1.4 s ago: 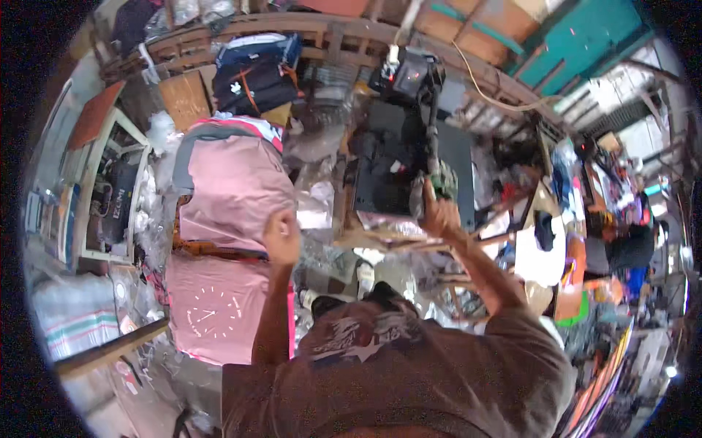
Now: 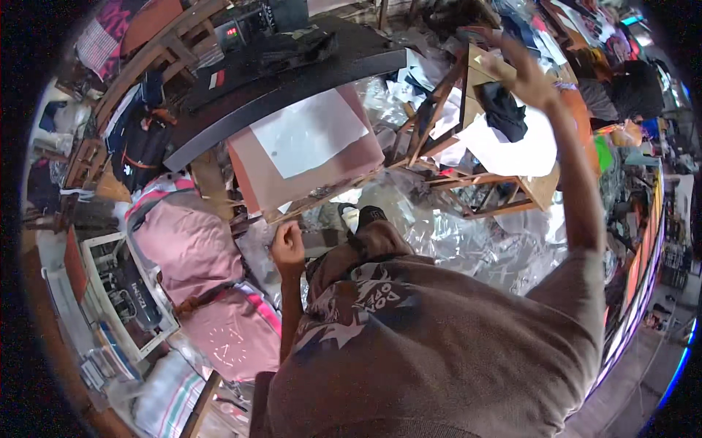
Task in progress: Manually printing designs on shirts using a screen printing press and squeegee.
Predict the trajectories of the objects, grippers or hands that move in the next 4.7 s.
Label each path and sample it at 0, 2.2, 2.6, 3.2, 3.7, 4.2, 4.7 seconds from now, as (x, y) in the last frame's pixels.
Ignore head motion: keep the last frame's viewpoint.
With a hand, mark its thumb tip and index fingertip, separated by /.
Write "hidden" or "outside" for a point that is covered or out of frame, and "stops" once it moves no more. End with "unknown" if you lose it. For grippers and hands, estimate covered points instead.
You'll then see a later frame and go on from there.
black cloth rag: (503, 111) (361, 124) (341, 58) (321, 97) (309, 121) (335, 257) (514, 107)
left hand: (293, 228)/(294, 227) (309, 254)/(308, 252) (312, 290)/(312, 292) (321, 284)/(321, 282) (313, 296)/(311, 293) (293, 268)/(292, 267) (294, 191)/(285, 179)
right hand: (485, 65)/(486, 34) (360, 144)/(358, 130) (309, 95)/(314, 80) (307, 98)/(303, 91) (271, 147)/(269, 141) (345, 234)/(326, 231) (506, 115)/(511, 104)

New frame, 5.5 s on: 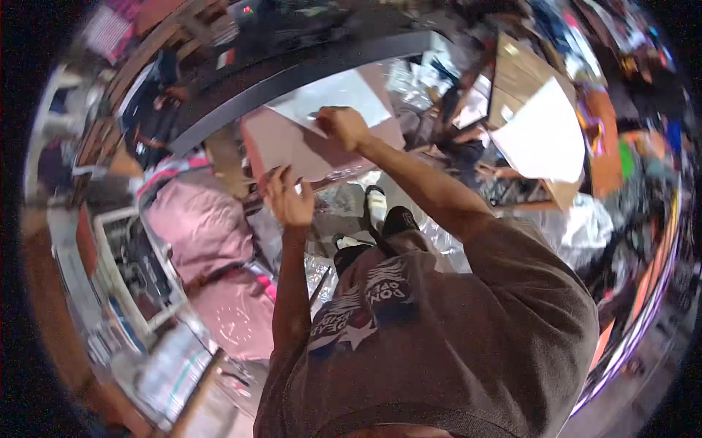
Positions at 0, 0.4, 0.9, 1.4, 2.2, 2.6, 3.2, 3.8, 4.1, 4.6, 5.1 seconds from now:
white cover sheet: (329, 101) (334, 93) (407, 12) (514, 78) (526, 101) stops
pink shirt with clock print: (318, 142) (318, 142) (318, 142) (318, 142) (325, 125) (326, 131) (195, 352) (191, 412) (207, 397) (233, 344) (241, 311)
left hand: (306, 179)/(296, 165) (304, 161)/(272, 146) (306, 170)/(277, 156) (283, 194)/(269, 186) (281, 182)/(282, 179) (282, 186)/(285, 182) (194, 371)/(192, 356) (200, 420)/(197, 413) (239, 396)/(246, 393) (285, 341)/(291, 339) (345, 324)/(348, 326)
right hand: (321, 127)/(324, 122) (331, 91)/(333, 84) outside (580, 80)/(575, 79) (423, 134)/(419, 135) (417, 130)/(421, 132) (166, 214)/(168, 202) (131, 322)/(131, 318) (180, 297)/(179, 291) (237, 256)/(238, 249) (294, 267)/(292, 260)

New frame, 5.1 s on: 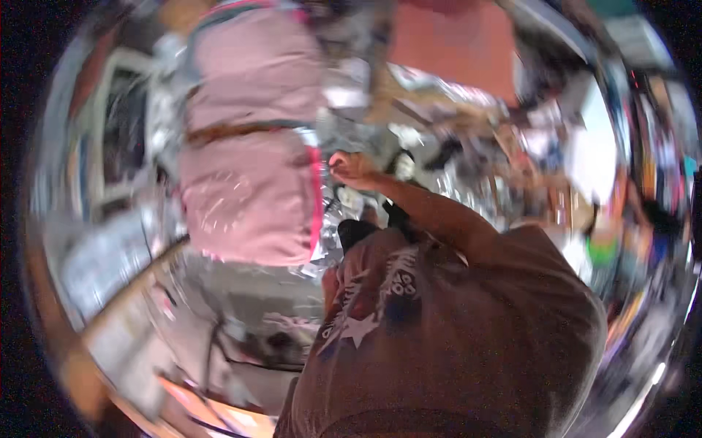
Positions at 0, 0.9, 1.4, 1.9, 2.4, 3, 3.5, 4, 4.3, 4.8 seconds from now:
black cloth rag: (445, 151) (445, 151) (457, 171) (470, 208) (566, 216) (626, 195) (606, 170) (611, 158) stops
pink shirt with clock print: (258, 71) (258, 71) (258, 71) (258, 71) (258, 71) (258, 71) (258, 71) (282, 59) (272, 69) (238, 40)
left hand: (339, 264)/(338, 269) (340, 214)/(321, 195) (360, 208)/(339, 186) (371, 200)/(360, 190) (365, 172)/(359, 177) (418, 149)/(411, 152) (398, 152)/(394, 154) (317, 52)/(305, 60) (305, 52)/(302, 56) (261, 28)/(271, 25)
right hand: (344, 170)/(346, 162) (433, 178)/(436, 185) (445, 177)/(442, 182) (489, 205)/(488, 209) (584, 241)/(582, 232) (654, 206)/(651, 194) (611, 145)/(607, 142) (522, 136)/(516, 126) (457, 115)/(453, 110) (311, 42)/(308, 36)

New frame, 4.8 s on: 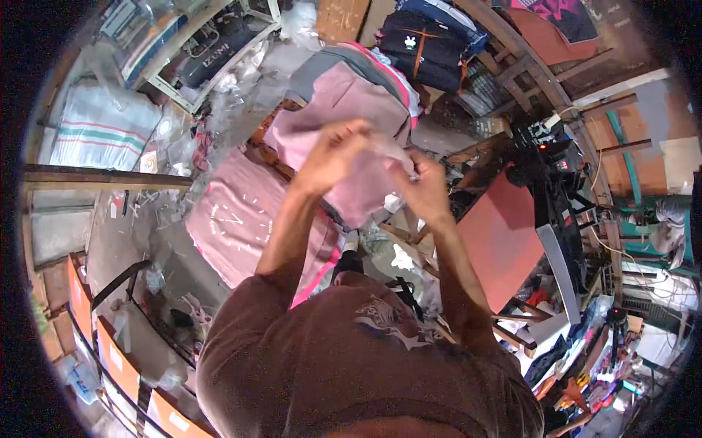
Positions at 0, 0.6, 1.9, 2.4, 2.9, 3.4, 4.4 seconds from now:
pink shirt with clock print: (346, 142) (451, 220) (538, 315) (504, 259) (482, 258) (511, 356) (582, 284)
left hand: (370, 141)/(379, 140) (331, 87)/(356, 84) (562, 225)/(553, 226) (441, 226)/(441, 225) (404, 243)/(399, 247) (436, 336)/(453, 313) (589, 233)/(588, 233)
right hand: (392, 173)/(394, 163) (452, 300)/(456, 291) (592, 327)/(595, 324) (498, 312)/(503, 308) (469, 313)/(470, 308) (504, 400)/(510, 395) (600, 341)/(603, 337)

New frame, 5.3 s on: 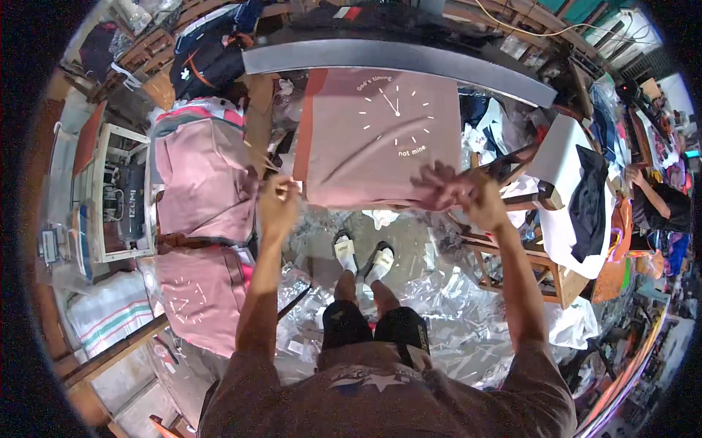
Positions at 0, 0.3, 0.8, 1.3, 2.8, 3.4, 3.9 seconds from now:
black cloth rag: (589, 203) (589, 203) (589, 203) (589, 203) (574, 191) (521, 34) (489, 53)
white cover sheet: (567, 186) (567, 186) (567, 186) (567, 186) (562, 185) (512, 215) (422, 183)
pink shirt with clock print: (384, 140) (385, 133) (382, 137) (361, 134) stops
left hand: (292, 184)/(290, 178) (324, 79)/(318, 75) (331, 48)/(321, 35) (344, 100)/(329, 80) (524, 150)/(514, 160) (421, 197)/(423, 188) (375, 165)/(377, 162)
right hand: (454, 196)/(454, 191) (468, 99)/(465, 100) (469, 74)/(470, 62) (432, 98)/(435, 84) (575, 211)/(581, 209) (538, 2)/outside (457, 200)/(463, 177)

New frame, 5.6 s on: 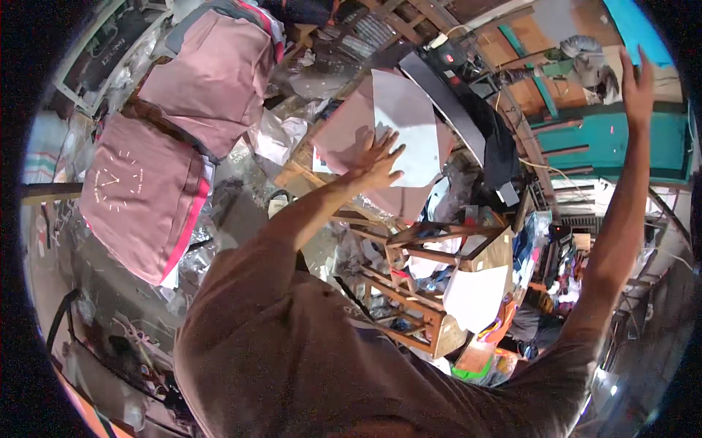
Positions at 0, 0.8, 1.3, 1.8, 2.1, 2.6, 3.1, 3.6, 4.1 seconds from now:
black heat press lid with handle: (466, 118) (391, 137) (383, 140) (386, 137) (390, 139) (391, 134) (399, 136) stops
left hand: (397, 171)/(399, 144) (234, 257)/(232, 259) (248, 249)/(248, 250) (185, 208)/(161, 200) (188, 213)/(167, 200) (157, 214)/(138, 202) (161, 208)/(146, 191) (116, 202)/(101, 196) (115, 195)/(102, 185)
right hand: (621, 65)/(628, 55) (376, 191)/(390, 191) (372, 182)/(388, 177) (372, 179)/(387, 169) (373, 178)/(390, 169) (383, 187)/(400, 174) (391, 187)/(408, 181) stops

